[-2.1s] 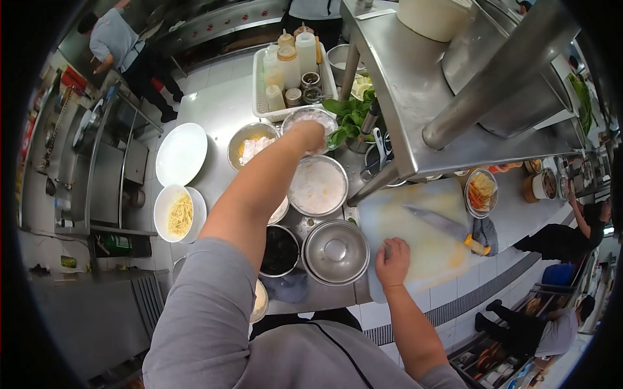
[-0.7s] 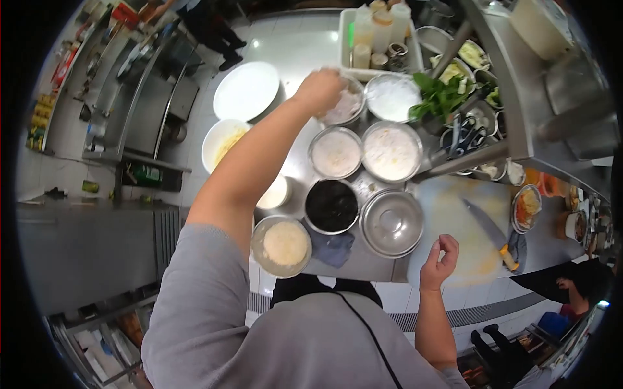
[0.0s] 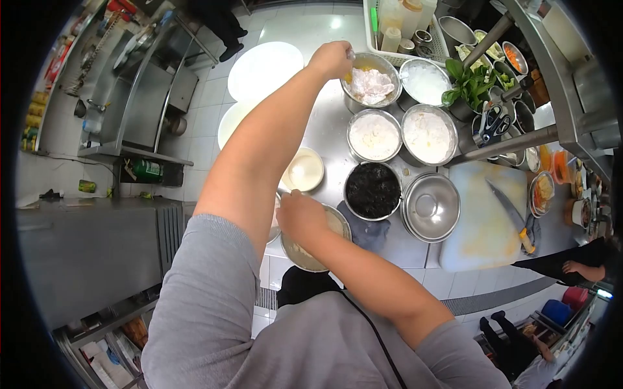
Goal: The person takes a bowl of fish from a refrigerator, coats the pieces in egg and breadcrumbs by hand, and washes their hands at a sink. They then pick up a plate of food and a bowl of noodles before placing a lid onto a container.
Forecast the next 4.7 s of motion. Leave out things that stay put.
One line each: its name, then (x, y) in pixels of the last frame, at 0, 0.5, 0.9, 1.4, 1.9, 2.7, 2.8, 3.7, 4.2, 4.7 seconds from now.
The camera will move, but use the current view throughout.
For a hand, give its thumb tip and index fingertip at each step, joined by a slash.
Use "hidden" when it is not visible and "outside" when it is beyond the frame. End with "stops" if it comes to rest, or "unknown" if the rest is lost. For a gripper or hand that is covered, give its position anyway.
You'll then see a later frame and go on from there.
steel bowl of egg mixture: (370, 81) (353, 77) (191, 164) (246, 233) (237, 214) stops
steel bowl with raw fish: (273, 216) (248, 219) (236, 219) (474, 240) (487, 239) stops
blue-grey cloth: (368, 231) (368, 231) (368, 231) (368, 231) (368, 231) (368, 231) (368, 231) (364, 236) (411, 250) (412, 261)
left hand: (346, 59)/(348, 53) (324, 54)/(322, 51) (165, 161)/(163, 160) (219, 230)/(218, 228) (262, 239)/(255, 215) (250, 231)/(243, 210) (249, 229)/(244, 207) (244, 225)/(239, 204) (243, 215)/(238, 199) (242, 213)/(237, 192)
right hand: (287, 208)/(290, 204) (274, 201)/(276, 195) (264, 204)/(269, 195) (475, 261)/(478, 260) (356, 257)/(357, 243) (289, 233)/(292, 226) (339, 240)/(345, 235) (376, 249)/(385, 235) (405, 263)/(420, 249) (445, 227)/(468, 214)

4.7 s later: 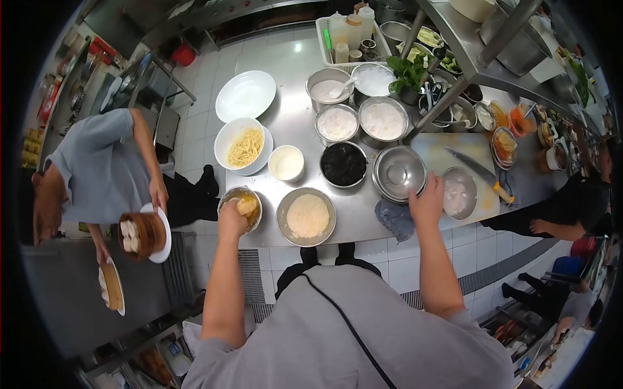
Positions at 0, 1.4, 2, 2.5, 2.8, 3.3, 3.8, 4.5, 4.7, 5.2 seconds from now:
small steel mixing bowl: (400, 173) (405, 180) (363, 212) stops
left hand: (242, 212)/(236, 195) (236, 209)/(237, 194) (241, 210)/(243, 193) (230, 208)/(233, 197) (232, 203)/(231, 194) (220, 205)/(220, 196) (245, 205)/(246, 198) (226, 205)/(226, 197) (234, 219)/(235, 208) (241, 204)/(237, 205)
right hand: (412, 185)/(428, 169) (425, 195)/(429, 201) (374, 243)/(379, 242) (302, 225)/(306, 209) (293, 225)/(291, 200) (295, 222)/(296, 203) (302, 213)/(309, 200) (291, 214)/(297, 213) (296, 215)/(300, 208) (289, 224)/(293, 214)

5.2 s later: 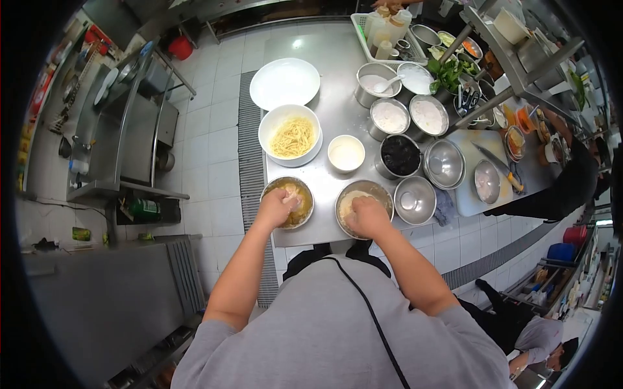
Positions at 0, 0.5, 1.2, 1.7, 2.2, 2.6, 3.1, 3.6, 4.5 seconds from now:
piece of fish: hidden hidden (282, 201) (287, 195) (294, 192) (354, 203) hidden hidden hidden
left hand: (298, 197)/(288, 198) (292, 205)/(289, 192) (282, 204)/(280, 189) (286, 201)/(283, 188) (290, 195)/(289, 182) (343, 204)/(344, 190) (281, 202)/(277, 190) (295, 190)/(289, 185) (292, 200)/(294, 191)
right hand: (352, 215)/(355, 205) (364, 205)/(363, 197) (361, 209)/(362, 202) (409, 201)/(413, 190) (355, 213)/(349, 201) (374, 200)/(376, 188) (359, 211)/(360, 198) (352, 216)/(355, 204) (355, 207)/(353, 198)

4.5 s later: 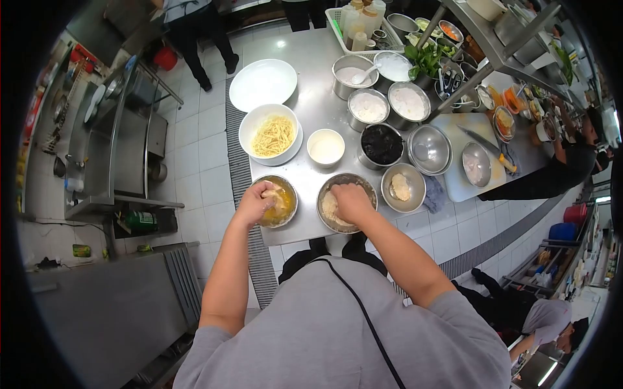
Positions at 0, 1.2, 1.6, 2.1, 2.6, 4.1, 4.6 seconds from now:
piece of fish: (272, 195) (266, 199) (270, 188) (348, 203) hidden hidden hidden
left hand: (274, 198)/(276, 189) (264, 195)/(262, 192) (271, 190)/(268, 184) (333, 199)/(331, 185) (264, 199)/(265, 189) (279, 187)/(277, 186) (274, 194)/(265, 194)
right hand: (339, 200)/(336, 191) (340, 207)/(333, 193) (345, 200)/(344, 188) (358, 193)/(361, 181) (343, 199)/(341, 194) (333, 202)/(335, 198) (344, 199)/(338, 193)

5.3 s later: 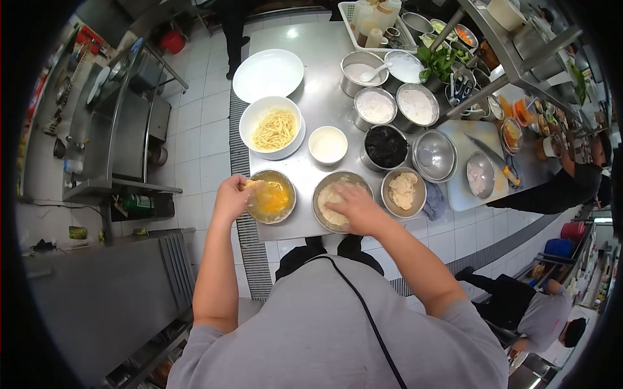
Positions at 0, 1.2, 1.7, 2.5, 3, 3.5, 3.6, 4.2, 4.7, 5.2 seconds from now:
piece of fish: (253, 185) hidden hidden hidden hidden (404, 180) hidden hidden hidden hidden
piece of fish: hidden hidden hidden (284, 194) (271, 186) (263, 187) (264, 187) (259, 191) (285, 186) hidden
left hand: (255, 185)/(250, 185) (279, 186)/(274, 179) (263, 198)/(263, 187) (282, 197)/(277, 190) (271, 191)/(270, 186) (265, 192)/(264, 185) (267, 190)/(264, 185) (262, 194)/(259, 188) (286, 188)/(282, 181) (270, 185)/(267, 176)
right hand: (346, 212)/(335, 195) (326, 197)/(328, 193) (333, 201)/(332, 192) (336, 193)/(338, 186) (333, 199)/(329, 187) (390, 184)/(400, 170) (382, 190)/(391, 171) (341, 206)/(326, 188) (341, 194)/(335, 183) (330, 190)/(333, 187)

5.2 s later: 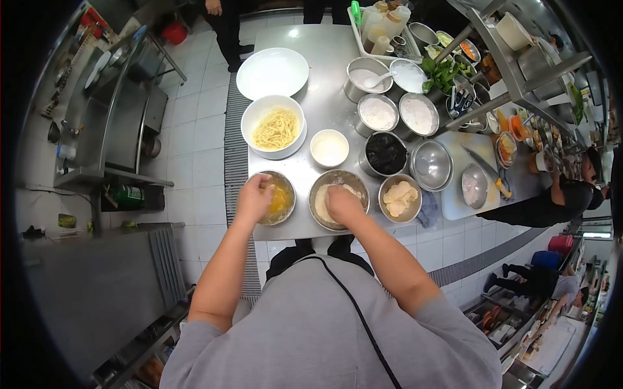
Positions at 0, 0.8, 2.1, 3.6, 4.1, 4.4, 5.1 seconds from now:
piece of fish: hidden (278, 194) (271, 190) (323, 197) hidden hidden hidden
left hand: (269, 184)/(266, 175) (277, 197)/(275, 187) (268, 192)/(268, 179) (316, 197)/(318, 184) (284, 193)/(287, 182) (267, 199)/(267, 191) (256, 194)/(256, 187)
right hand: (329, 194)/(332, 190) (331, 213)/(334, 205) (386, 193)/(392, 179) (357, 194)/(357, 183) (334, 195)/(336, 195) stops

